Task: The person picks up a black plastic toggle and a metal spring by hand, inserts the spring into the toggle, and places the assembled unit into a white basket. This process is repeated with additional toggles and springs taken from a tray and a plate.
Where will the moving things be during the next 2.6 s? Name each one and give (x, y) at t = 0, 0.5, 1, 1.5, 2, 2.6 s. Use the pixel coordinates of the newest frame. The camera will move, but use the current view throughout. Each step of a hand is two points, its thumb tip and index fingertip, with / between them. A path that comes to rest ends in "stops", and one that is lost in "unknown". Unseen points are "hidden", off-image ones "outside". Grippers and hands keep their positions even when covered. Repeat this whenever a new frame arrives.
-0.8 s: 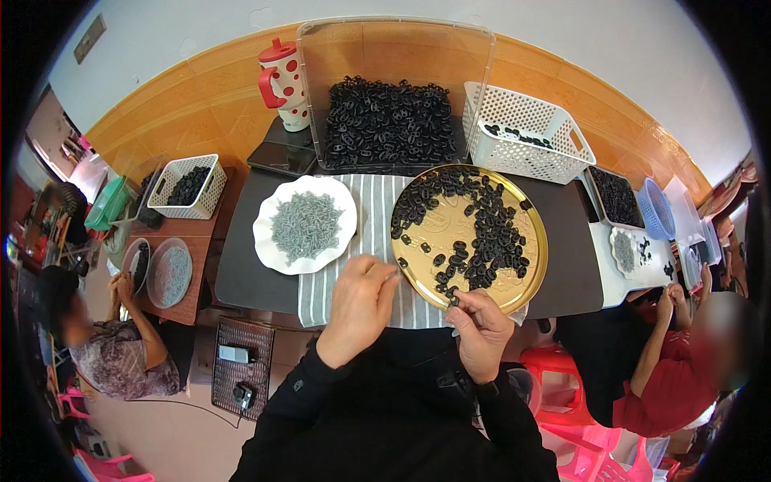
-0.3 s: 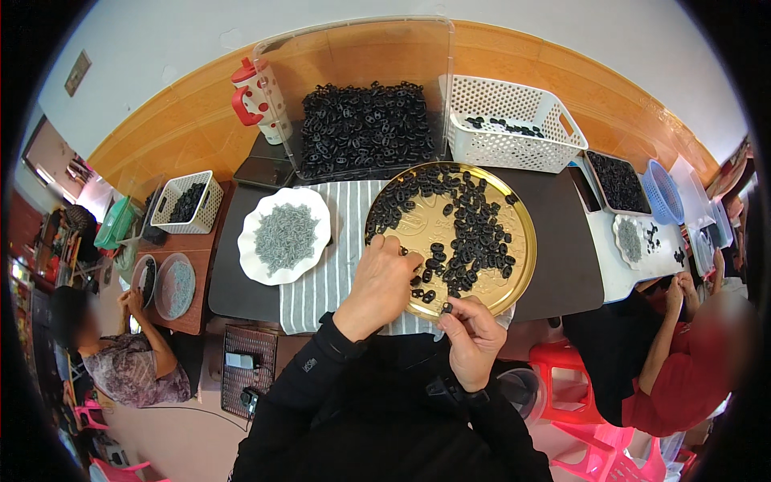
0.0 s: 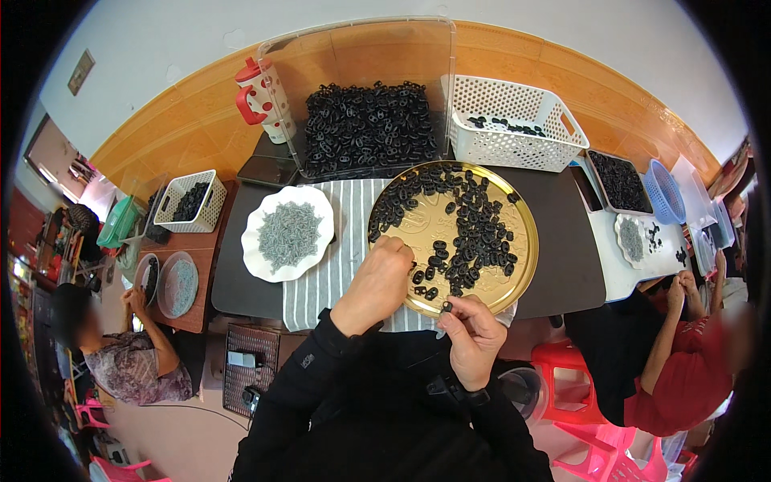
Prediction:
small black plastic toggle part: (447, 306) (421, 293) (404, 300) (405, 311) (401, 311) (399, 312)
black oval plastic toggle: (405, 284) (407, 308) (389, 304) (380, 304) (385, 308) (385, 310)
left hand: (404, 268)/(414, 256) (401, 305)/(414, 301) (386, 305)/(393, 286) (378, 304)/(384, 288) (380, 308)/(386, 294) (382, 316)/(386, 297)
right hand: (445, 316)/(449, 300) (420, 304)/(426, 287) (405, 309)/(408, 292) (405, 317)/(410, 301) (402, 317)/(403, 303) (401, 318)/(403, 303)

